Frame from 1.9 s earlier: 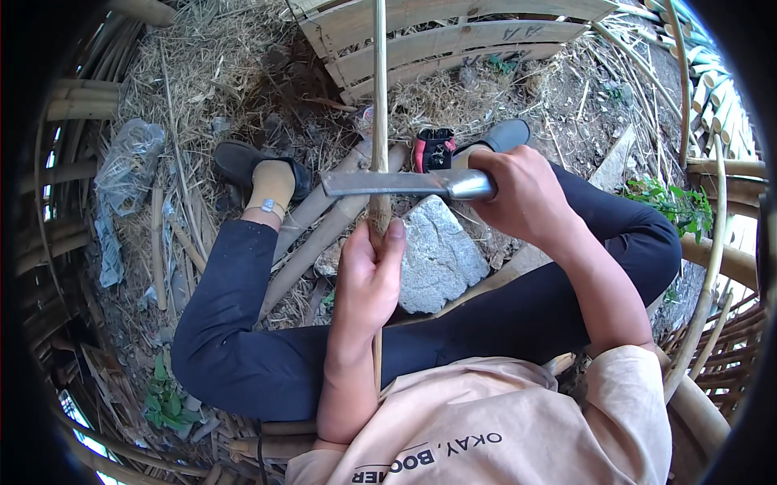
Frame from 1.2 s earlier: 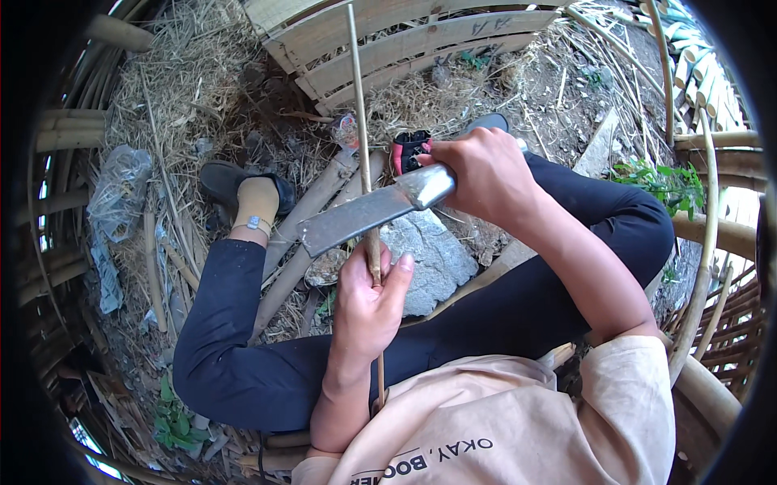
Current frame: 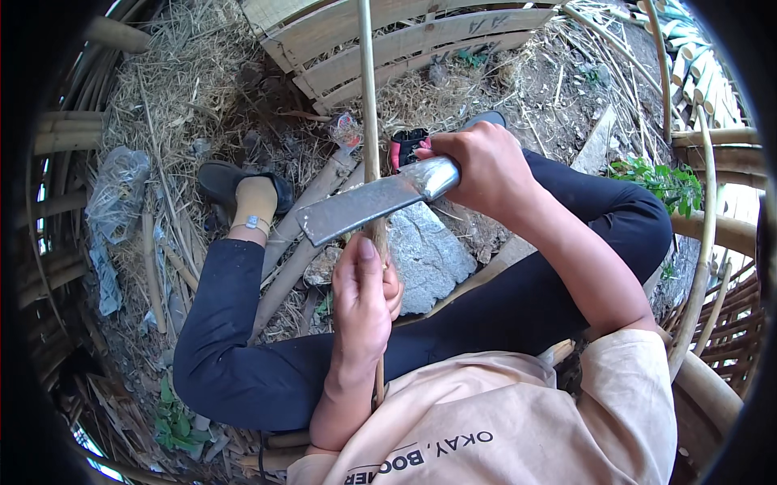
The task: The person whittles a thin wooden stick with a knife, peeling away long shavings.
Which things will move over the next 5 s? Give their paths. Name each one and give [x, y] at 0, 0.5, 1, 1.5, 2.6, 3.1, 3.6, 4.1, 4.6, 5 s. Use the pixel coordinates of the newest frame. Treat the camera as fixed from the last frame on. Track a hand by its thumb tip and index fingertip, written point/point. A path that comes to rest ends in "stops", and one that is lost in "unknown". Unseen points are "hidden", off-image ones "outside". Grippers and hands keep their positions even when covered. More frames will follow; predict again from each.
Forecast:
thin bamboo stick: [374, 200] [377, 203] [359, 191] [382, 196] [360, 208] [358, 205] [364, 211] [369, 201] [364, 202] [374, 208]
broad-bladed steel knife: [391, 194] [456, 38] [375, 207] [393, 157] [393, 153] [401, 152] [383, 170] [446, 69] [408, 151] [395, 173]
left hand: [361, 237]/[388, 256] [364, 238]/[391, 255] [351, 225]/[376, 242] [370, 239]/[394, 261] [345, 239]/[378, 257] [345, 231]/[375, 245] [352, 239]/[382, 256] [357, 247]/[385, 267] [346, 242]/[380, 260] [368, 255]/[385, 284]
right hand: [427, 165]/[441, 161] [473, 76]/[483, 71] [435, 197]/[428, 183] [450, 168]/[443, 158] [447, 125]/[438, 116] [460, 153]/[447, 143] [440, 147]/[438, 141] [471, 98]/[475, 99] [450, 157]/[443, 144] [447, 149]/[446, 143]

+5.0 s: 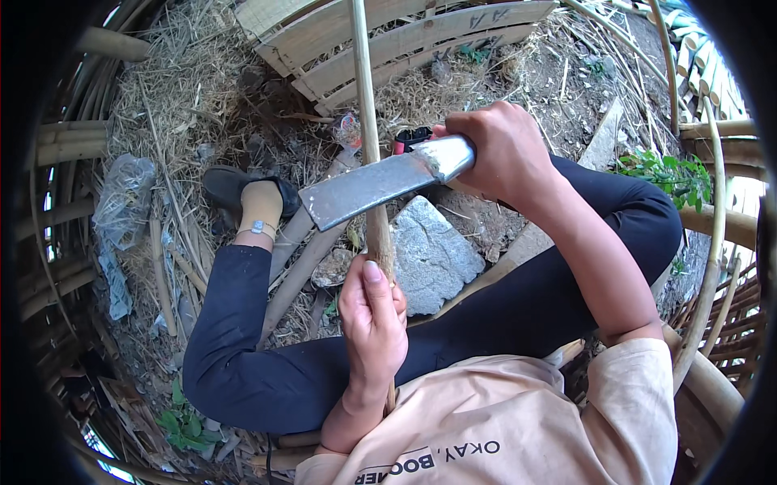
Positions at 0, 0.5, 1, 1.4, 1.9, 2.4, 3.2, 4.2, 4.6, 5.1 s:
thin bamboo stick: [376, 212] [367, 206] [373, 215] [387, 207] [383, 196] [384, 212] [366, 227] [370, 227] [394, 215] [374, 224]
broad-bladed steel knife: [398, 176] [461, 64] [396, 182] [460, 55] [401, 207] [439, 62] [387, 206] [385, 206] [452, 68] [408, 201]
left hand: [372, 260]/[389, 289] [363, 250]/[386, 268] [370, 254]/[386, 274] [381, 247]/[396, 264] [378, 249]/[380, 236] [379, 244]/[390, 248] [363, 247]/[382, 255] [355, 241]/[388, 254] [374, 243]/[406, 259] [358, 241]/[391, 257]
right hand: [450, 150]/[449, 143] [503, 93]/[491, 75] [451, 160]/[447, 154] [490, 93]/[483, 78] [460, 187]/[456, 179] [480, 92]/[472, 78] [438, 182]/[434, 174] [440, 191]/[436, 182] [479, 93]/[474, 78] [434, 188]/[436, 179]

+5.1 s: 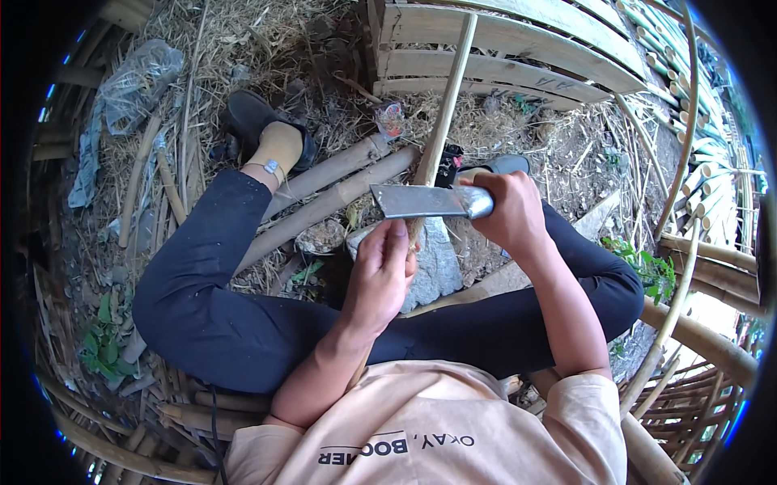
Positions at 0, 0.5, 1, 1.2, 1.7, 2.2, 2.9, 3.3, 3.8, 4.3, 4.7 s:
thin bamboo stick: [419, 206] [421, 200] [429, 224] [433, 218] [412, 216] [407, 208] [388, 212] [397, 223] [392, 213] [412, 221] [385, 213]
broad-bladed steel knife: [439, 201] [577, 124] [531, 171] [479, 197] [477, 199] [447, 187] [422, 185] [504, 111] [430, 167] [520, 107] [419, 180]
left hand: [399, 215]/[418, 241] [410, 212]/[422, 235] [436, 229]/[433, 232] [444, 233]/[437, 241] [431, 212]/[430, 221] [420, 199]/[405, 203] [397, 211]/[384, 202] [407, 218]/[393, 224] [409, 205]/[398, 214] [421, 221]/[407, 232] [401, 204]/[389, 213]
right hand: [467, 200]/[471, 193] [536, 142]/[546, 158] [508, 201]/[518, 199] [501, 211]/[503, 201] [499, 211]/[507, 201] [474, 206]/[487, 203] [465, 192]/[464, 181] [518, 144]/[521, 138] [462, 187]/[465, 182] [531, 138]/[534, 132] [457, 198]/[457, 192]

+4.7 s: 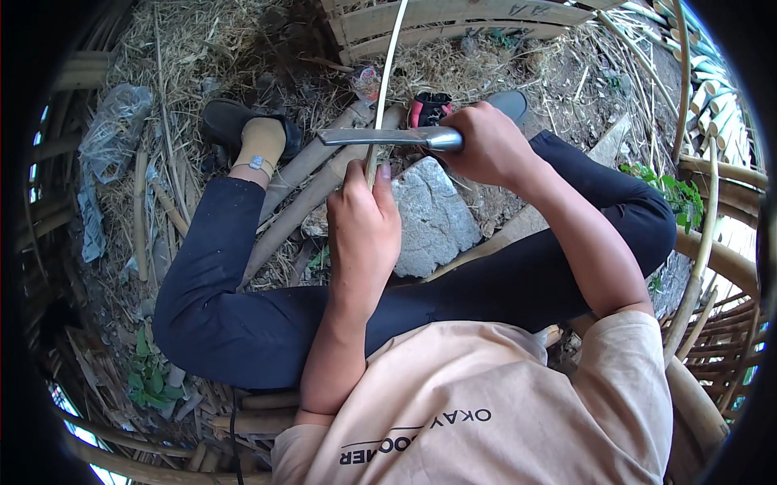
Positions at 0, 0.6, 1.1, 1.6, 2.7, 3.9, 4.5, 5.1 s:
thin bamboo stick: [370, 179] [391, 184] [375, 184] [374, 183] [380, 181] [387, 190] [384, 182] [385, 182]
broad-bladed steel knife: [403, 137] [479, 49] [408, 137] [427, 96] [405, 123] [475, 40] [414, 126] [433, 102]
left hand: [384, 166]/[375, 178] [405, 178]/[395, 192] [389, 180]/[377, 183] [391, 182]/[378, 189] [394, 184]/[379, 188] [401, 189]/[390, 201] [400, 171]/[390, 186] [398, 174]/[392, 186]
right hand: [448, 146]/[447, 140] [500, 79]/[500, 74] [460, 138]/[456, 127] [482, 91]/[477, 79] [469, 102]/[470, 95] [506, 75]/[505, 62] [460, 128]/[459, 124] [476, 91]/[467, 75]

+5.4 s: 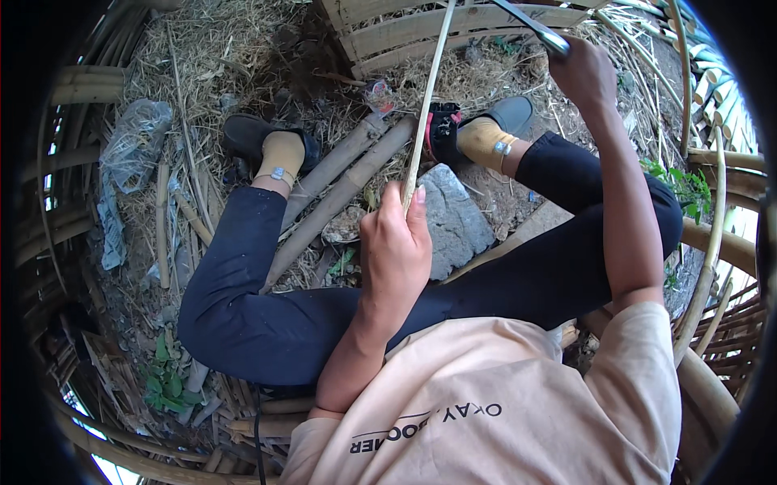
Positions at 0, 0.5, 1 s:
broad-bladed steel knife: [532, 24] [426, 142] [428, 128]
right hand: [542, 54]/[543, 43] [475, 141]/[472, 134] [480, 120]/[478, 113]

